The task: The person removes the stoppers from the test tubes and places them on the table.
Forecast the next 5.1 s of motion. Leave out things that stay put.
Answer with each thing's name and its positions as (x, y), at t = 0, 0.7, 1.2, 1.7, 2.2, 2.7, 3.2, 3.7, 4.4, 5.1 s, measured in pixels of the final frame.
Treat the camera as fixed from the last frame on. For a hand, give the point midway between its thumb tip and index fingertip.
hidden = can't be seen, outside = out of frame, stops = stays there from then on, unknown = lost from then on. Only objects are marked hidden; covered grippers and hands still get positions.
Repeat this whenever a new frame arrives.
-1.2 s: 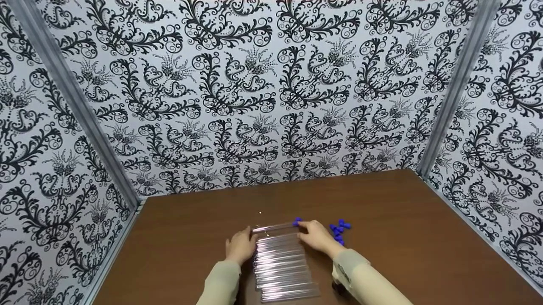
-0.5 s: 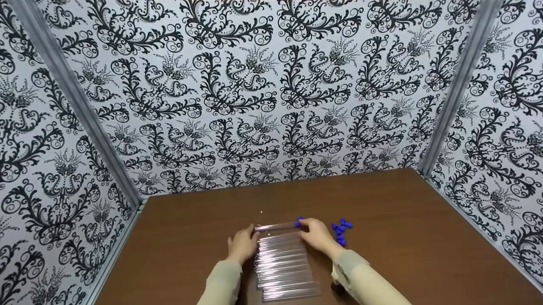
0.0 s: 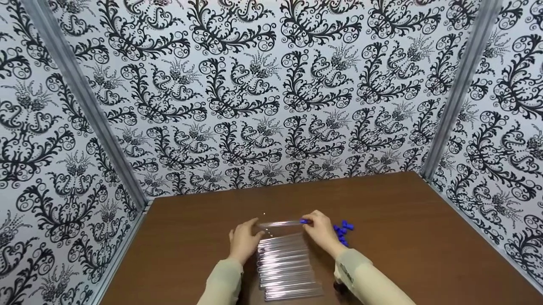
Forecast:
blue stopper: (304, 221) (305, 224) (304, 224) (304, 228) (306, 228) (309, 225) (316, 221) (326, 224) (329, 228) (328, 232)
right hand: (304, 224) (304, 226) (305, 227) (307, 232) (309, 232) (312, 229) (317, 224) (325, 227) (330, 230) (329, 232)

